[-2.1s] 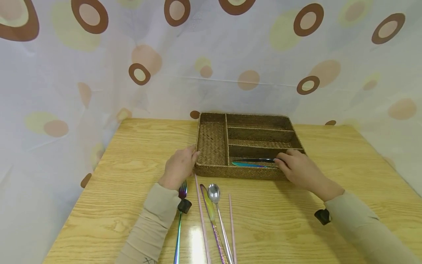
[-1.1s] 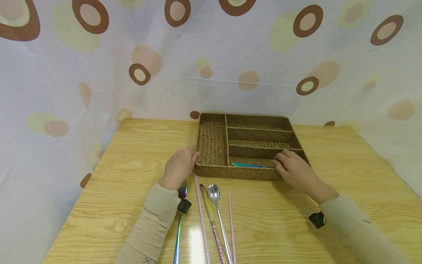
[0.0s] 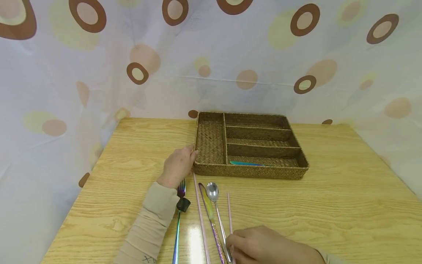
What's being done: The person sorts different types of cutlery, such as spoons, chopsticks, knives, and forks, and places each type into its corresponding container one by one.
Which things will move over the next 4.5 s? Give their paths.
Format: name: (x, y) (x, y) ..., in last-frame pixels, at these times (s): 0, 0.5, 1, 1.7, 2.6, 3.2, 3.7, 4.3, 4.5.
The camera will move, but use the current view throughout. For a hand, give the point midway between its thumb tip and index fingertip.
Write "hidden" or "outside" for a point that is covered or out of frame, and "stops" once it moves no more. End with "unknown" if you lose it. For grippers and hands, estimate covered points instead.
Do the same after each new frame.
pink chopstick: (231, 227) (235, 227) (236, 228) (238, 223) (233, 171) (226, 149) (218, 137) (213, 137) (212, 139)
right hand: (236, 245) (236, 250) (238, 249) (243, 246) (235, 179) (229, 156) (220, 142) (214, 139) (213, 139)

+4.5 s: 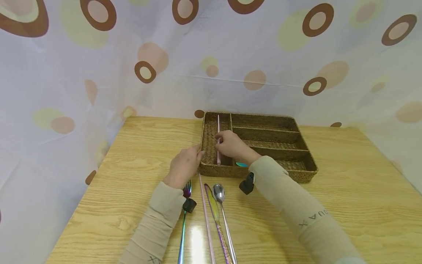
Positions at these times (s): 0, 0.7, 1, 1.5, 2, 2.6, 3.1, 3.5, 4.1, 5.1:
silver spoon: (225, 221) (225, 221) (225, 221) (225, 221) (225, 221) (225, 221) (225, 221) (225, 220) (229, 220) (238, 217)

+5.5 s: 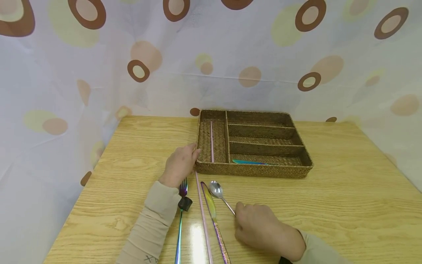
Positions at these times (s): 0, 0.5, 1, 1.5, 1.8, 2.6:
silver spoon: (235, 214) (234, 210) (237, 202) (248, 167) (255, 156) (262, 121)
right hand: (246, 219) (245, 218) (248, 210) (259, 175) (262, 160) (265, 125)

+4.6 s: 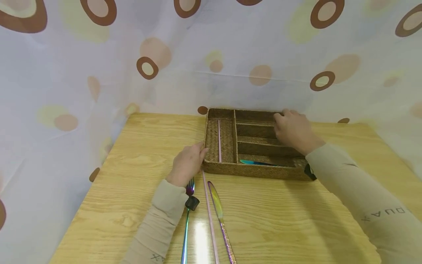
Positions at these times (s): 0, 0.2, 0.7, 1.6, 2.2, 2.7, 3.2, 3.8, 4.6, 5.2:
iridescent knife with patterned handle: (221, 221) (221, 221) (221, 221) (221, 222) (232, 221) (238, 221) (244, 211) (259, 184) (276, 159) (277, 160)
right hand: (279, 124) (277, 128) (253, 186) (239, 239) (247, 235) (251, 234) (257, 223) (270, 192) (285, 162) (287, 159)

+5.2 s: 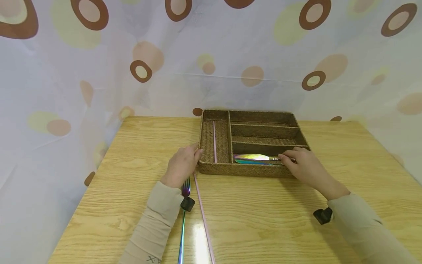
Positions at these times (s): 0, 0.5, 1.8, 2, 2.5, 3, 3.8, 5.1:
iridescent knife with patterned handle: (272, 158) (269, 165) (266, 165) stops
pink chopstick: (204, 217) (204, 217) (204, 217) (204, 217) (206, 217) (208, 219) (228, 225) (219, 135)
right hand: (281, 158) (279, 162) (242, 184) (226, 210) (215, 243) (220, 242) (242, 242) (223, 147)

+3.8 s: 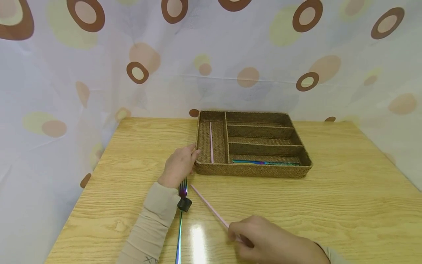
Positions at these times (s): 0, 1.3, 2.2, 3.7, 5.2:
pink chopstick: (225, 224) (215, 136) (216, 139) (220, 143) (220, 143)
iridescent rainbow fork: (181, 218) (181, 218) (181, 218) (181, 218) (202, 216)
right hand: (239, 240) (219, 147) (220, 156) (192, 241) (220, 230)

